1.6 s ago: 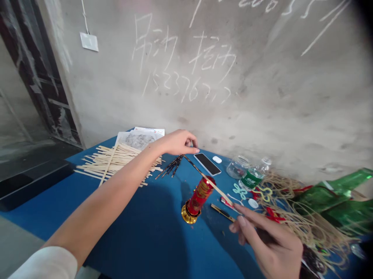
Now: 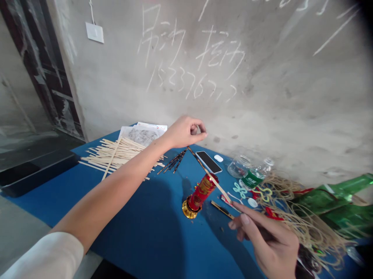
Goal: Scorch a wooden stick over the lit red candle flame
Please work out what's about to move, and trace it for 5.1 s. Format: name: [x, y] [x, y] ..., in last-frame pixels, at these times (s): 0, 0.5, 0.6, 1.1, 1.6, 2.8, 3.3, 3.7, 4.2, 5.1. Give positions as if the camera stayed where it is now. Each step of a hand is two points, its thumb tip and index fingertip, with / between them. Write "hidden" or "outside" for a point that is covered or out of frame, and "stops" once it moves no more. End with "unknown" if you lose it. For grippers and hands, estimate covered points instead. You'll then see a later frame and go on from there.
wooden stick with a charred end: [209, 174] [208, 175] [208, 175] [207, 171] [205, 169] [200, 164] [199, 164] [198, 162] stops
left hand: [206, 136]/[201, 138] [205, 134]/[201, 137] [205, 134]/[200, 136] [201, 132]/[198, 135] [199, 132]/[196, 134] [193, 133]/[191, 134] [192, 133]/[190, 134] stops

